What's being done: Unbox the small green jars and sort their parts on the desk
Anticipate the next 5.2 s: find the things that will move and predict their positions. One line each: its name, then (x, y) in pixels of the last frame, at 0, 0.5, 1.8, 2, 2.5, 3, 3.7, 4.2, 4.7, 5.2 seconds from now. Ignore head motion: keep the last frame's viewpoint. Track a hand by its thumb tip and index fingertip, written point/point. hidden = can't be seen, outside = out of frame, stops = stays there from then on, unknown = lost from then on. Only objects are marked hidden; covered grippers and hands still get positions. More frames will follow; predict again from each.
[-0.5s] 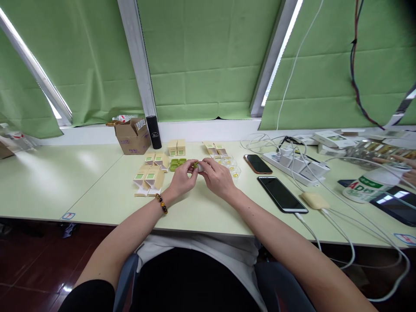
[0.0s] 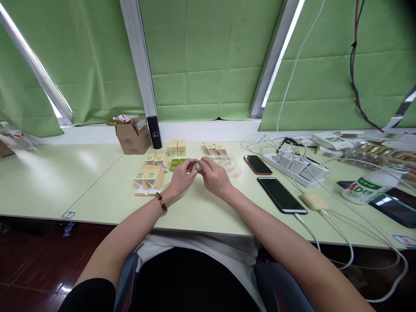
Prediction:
green jar lid: (194, 165) (196, 166) (188, 158) (188, 157) (188, 157) (189, 158) (189, 158) (191, 159) (194, 160) (200, 167)
white inner jar cup: (199, 166) (202, 166) (215, 156) (214, 157) (206, 164) (200, 170) (200, 173) (201, 171) (201, 171) hidden
left hand: (195, 167)/(198, 162) (199, 173)/(201, 161) (190, 162)/(187, 151) (190, 161)/(187, 151) (189, 161)/(187, 151) (189, 162)/(187, 152) (190, 163)/(187, 152) (191, 164)/(189, 153) (196, 161)/(194, 158) (195, 162)/(201, 174)
right hand: (202, 168)/(195, 161) (203, 170)/(200, 161) (219, 155)/(214, 152) (215, 157)/(213, 151) (205, 167)/(206, 160) (207, 174)/(198, 166) (206, 175)/(199, 168) (207, 174)/(201, 164) (199, 172)/(199, 159) (200, 172)/(199, 160)

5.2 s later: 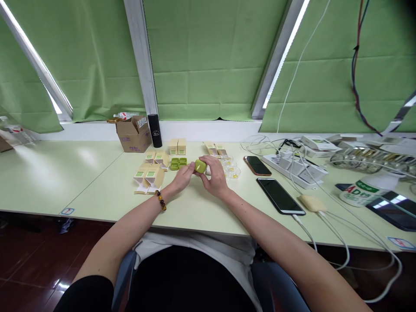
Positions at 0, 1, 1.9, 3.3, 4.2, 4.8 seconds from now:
green jar lid: (200, 166) (202, 167) (202, 165) (199, 169) (191, 159) (180, 151)
left hand: (195, 161)/(201, 174) (197, 166)/(197, 166) (199, 168)/(198, 164) (203, 173)/(202, 164) (190, 163)/(190, 154) (181, 152)/(177, 148)
right hand: (200, 171)/(199, 159) (199, 172)/(198, 161) (201, 169)/(199, 156) (206, 167)/(201, 169) (205, 169)/(201, 171) (196, 170)/(193, 173)

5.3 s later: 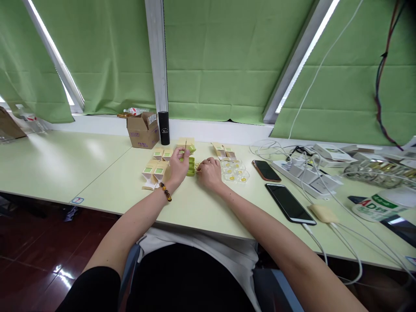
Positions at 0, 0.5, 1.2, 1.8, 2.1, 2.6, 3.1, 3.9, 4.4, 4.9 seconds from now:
green jar lid: (190, 149) (194, 151) (181, 160) (184, 170) stops
left hand: (190, 149)/(187, 152) (188, 147)/(191, 154) (177, 162)/(178, 166) (179, 171)/(175, 176) (181, 172)/(177, 177) (180, 171)/(177, 177) (182, 171)/(177, 176) (184, 147)/(186, 142) (186, 152)/(188, 143) (186, 151)/(189, 144)
right hand: (201, 171)/(199, 172) (199, 188)/(198, 189) (198, 187)/(197, 187) (198, 187)/(194, 183) (195, 186)/(190, 176) (194, 185)/(191, 177) (194, 185)/(192, 179) (196, 187)/(193, 185) stops

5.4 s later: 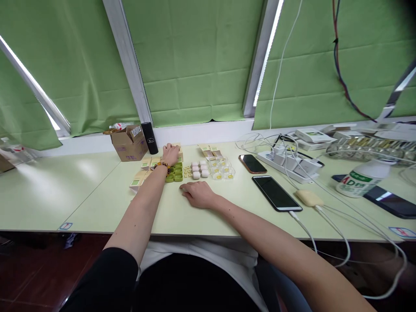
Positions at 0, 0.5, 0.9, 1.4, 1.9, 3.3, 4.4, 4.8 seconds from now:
small cream carton with green label: (177, 153) (187, 152) (187, 181) (190, 185) (189, 186) (184, 177) (194, 180) (193, 180)
left hand: (177, 158)/(179, 153) (185, 153)/(186, 144) (186, 181)/(189, 173) (187, 188)/(189, 173) (178, 186)/(185, 171) (181, 183)/(186, 179) (195, 186)/(196, 175) (195, 188)/(194, 172)
right hand: (185, 193)/(182, 190) (189, 192)/(187, 190) (201, 192)/(208, 192) (199, 191)/(203, 191) (203, 187)/(201, 188) (200, 184)/(199, 169) (199, 181)/(200, 164) (208, 174)/(206, 161)

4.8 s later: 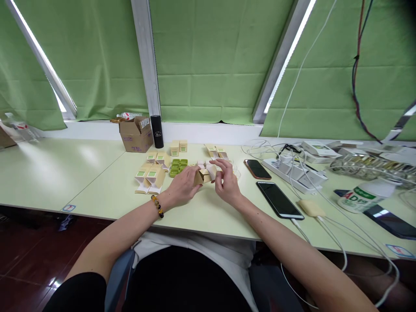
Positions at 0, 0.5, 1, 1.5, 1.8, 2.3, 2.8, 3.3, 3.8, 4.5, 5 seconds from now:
small cream carton with green label: (203, 176) (204, 174) (204, 173) (201, 172) (200, 173) (199, 172) (194, 161) (189, 159) (191, 160) stops
small jar with green lid: hidden hidden hidden hidden (204, 173) (208, 171) (217, 172) (204, 187) stops
left hand: (201, 185)/(202, 169) (200, 182)/(204, 167) (199, 181)/(203, 163) (198, 179)/(201, 160) (198, 180)/(205, 164) (197, 177)/(204, 163) (189, 169)/(191, 153) (188, 168)/(186, 151) (185, 161)/(184, 150) (186, 160)/(186, 151) (192, 170)/(189, 154)
right hand: (216, 172)/(216, 159) (224, 170)/(215, 165) (219, 172)/(212, 167) (212, 175)/(212, 179) (206, 176)/(209, 179) (211, 170)/(216, 174) (222, 164)/(226, 168) (205, 182)/(209, 183) (206, 180)/(205, 178) (198, 159)/(198, 163) (198, 161)/(198, 163)

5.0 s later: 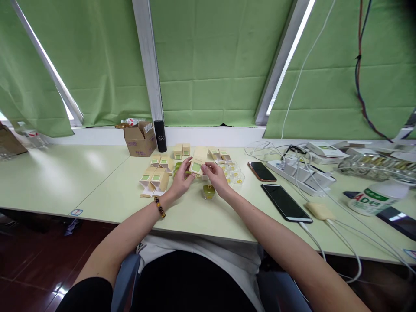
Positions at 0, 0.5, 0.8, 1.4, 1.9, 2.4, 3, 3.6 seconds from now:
small cream carton with green label: (198, 163) (197, 164) (198, 165) (198, 165) (200, 166) (202, 166) (203, 163) (193, 147)
left hand: (196, 174)/(193, 157) (196, 176)/(192, 157) (198, 177)/(193, 158) (193, 169)/(193, 160) (198, 172)/(193, 161) (195, 173)/(191, 162) (198, 169)/(195, 171) (191, 152)/(187, 156)
right hand: (202, 164)/(202, 166) (200, 167)/(202, 166) (202, 165)/(203, 167) (204, 163)/(205, 166) (202, 164)/(200, 165) (204, 163)/(206, 161) (205, 164)/(206, 162) (222, 160)/(223, 160)

